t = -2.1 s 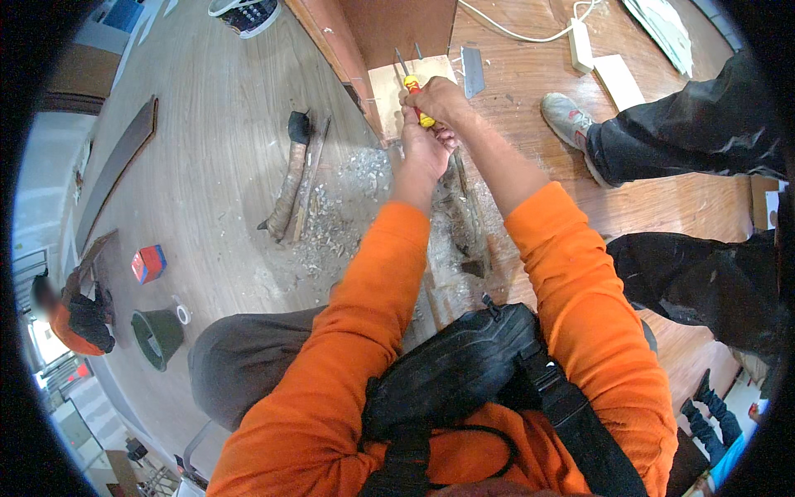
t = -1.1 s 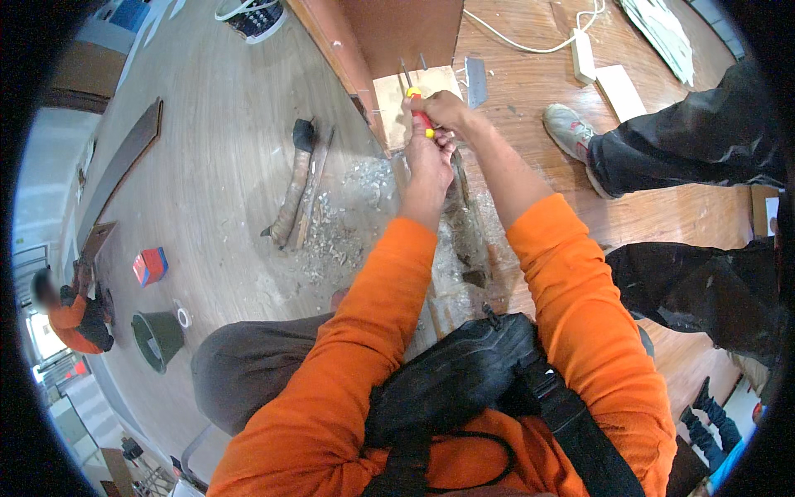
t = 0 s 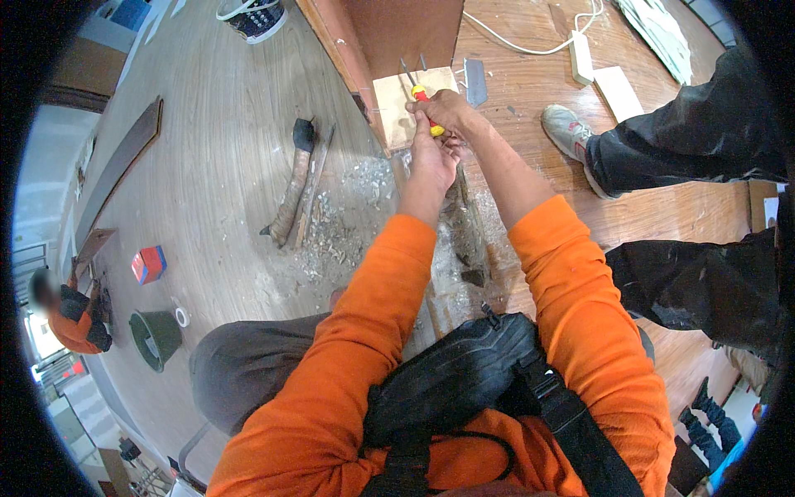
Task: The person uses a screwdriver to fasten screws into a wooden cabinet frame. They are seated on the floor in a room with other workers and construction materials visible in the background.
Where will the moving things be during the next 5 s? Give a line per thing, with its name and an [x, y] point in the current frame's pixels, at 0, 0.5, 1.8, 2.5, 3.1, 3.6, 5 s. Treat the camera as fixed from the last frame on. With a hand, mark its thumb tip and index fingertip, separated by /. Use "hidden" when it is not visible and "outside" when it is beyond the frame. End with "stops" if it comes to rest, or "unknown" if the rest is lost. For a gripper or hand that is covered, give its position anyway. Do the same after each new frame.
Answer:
left hand: [416, 116]/[442, 118] [410, 122]/[440, 125] [412, 122]/[431, 131] [417, 122]/[434, 126] [420, 123]/[441, 128] [405, 125]/[433, 130] [413, 123]/[440, 131]

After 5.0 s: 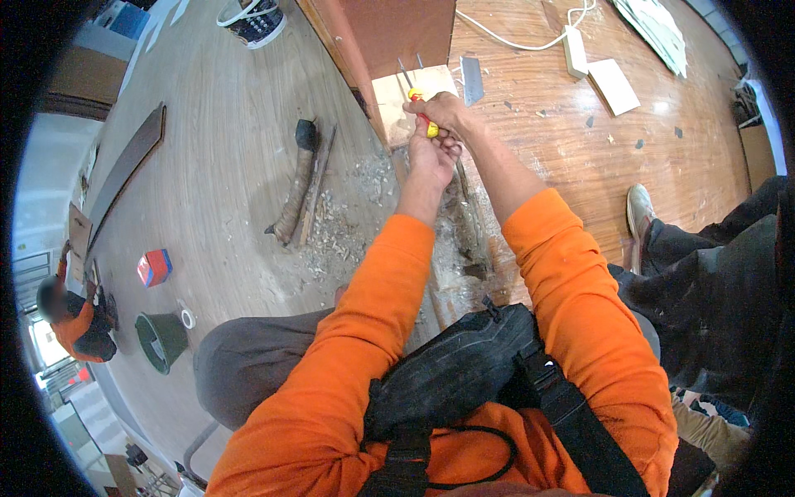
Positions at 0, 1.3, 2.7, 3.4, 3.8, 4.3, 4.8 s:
red and yellow screwdriver: [417, 101] [415, 105] [430, 104] [420, 104] [428, 121] [424, 126] [420, 105]
long metal screw: [400, 63] [396, 65] [408, 78] hidden hidden hidden hidden
left hand: [413, 119]/[439, 126] [411, 124]/[433, 126] [422, 120]/[450, 125] [414, 121]/[438, 128] [410, 104]/[432, 108] [404, 116]/[431, 120] [406, 122]/[433, 124]

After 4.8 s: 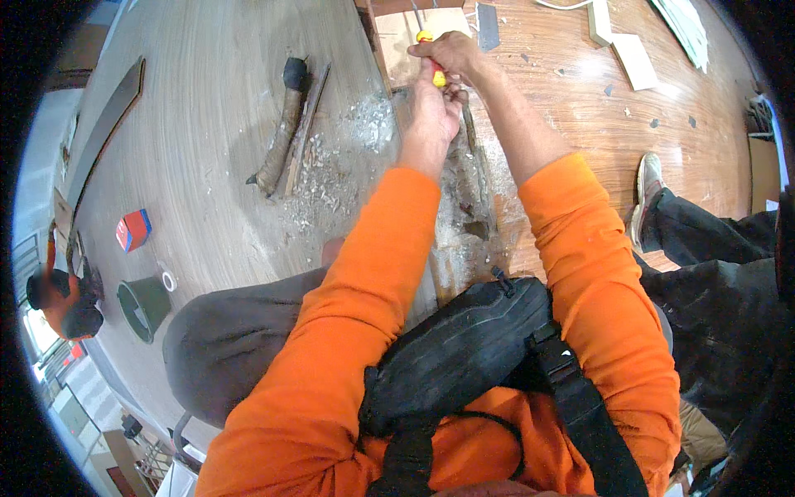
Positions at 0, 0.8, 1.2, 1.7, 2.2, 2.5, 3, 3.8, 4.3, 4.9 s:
red and yellow screwdriver: [427, 47] [423, 49] [427, 46] [433, 48] [425, 48] [432, 50] [429, 47] [437, 67] [443, 81] [443, 65]
left hand: [410, 64]/[441, 68] [424, 63]/[452, 68] [420, 63]/[450, 70] [417, 66]/[448, 73] [421, 73]/[444, 73] [424, 71]/[451, 76] [417, 65]/[447, 66] [418, 59]/[441, 68] [424, 65]/[446, 70] [430, 69]/[457, 73]
right hand: [408, 48]/[426, 61] [422, 46]/[435, 61] [423, 45]/[433, 59] [420, 55]/[433, 62] [420, 50]/[432, 64] [421, 49]/[438, 63] [421, 53]/[433, 60] [415, 45]/[431, 62] [416, 39]/[428, 60] [423, 45]/[440, 59]

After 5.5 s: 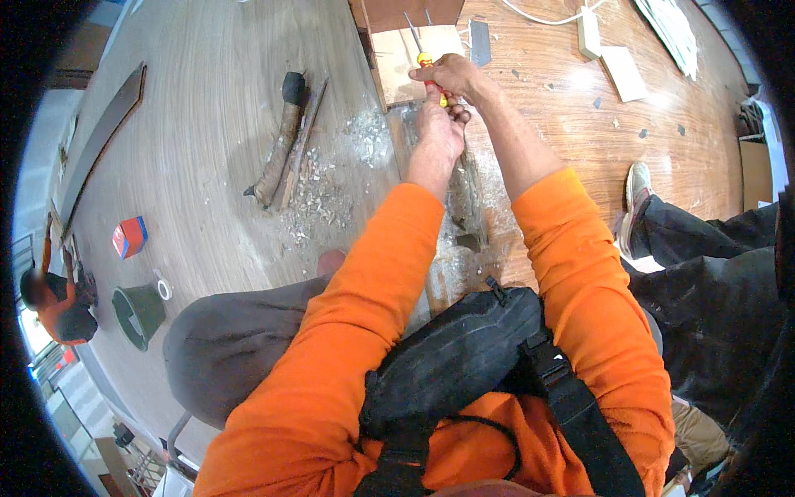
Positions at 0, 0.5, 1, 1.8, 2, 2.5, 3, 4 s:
red and yellow screwdriver: [427, 66] [424, 68] [416, 67] [431, 69] [420, 71] [417, 72] [419, 87] [421, 88]
left hand: [427, 83]/[451, 89] [416, 81]/[444, 87] [416, 83]/[438, 85] [417, 85]/[446, 92] [418, 89]/[436, 93] [405, 94]/[430, 101] [409, 99]/[432, 114] [402, 102]/[426, 116]
right hand: [415, 72]/[434, 78] [417, 61]/[429, 77] [414, 60]/[428, 81] [412, 72]/[433, 85] [418, 61]/[423, 80] [439, 38]/[429, 54] [440, 26]/[435, 32] [426, 22]/[434, 29]

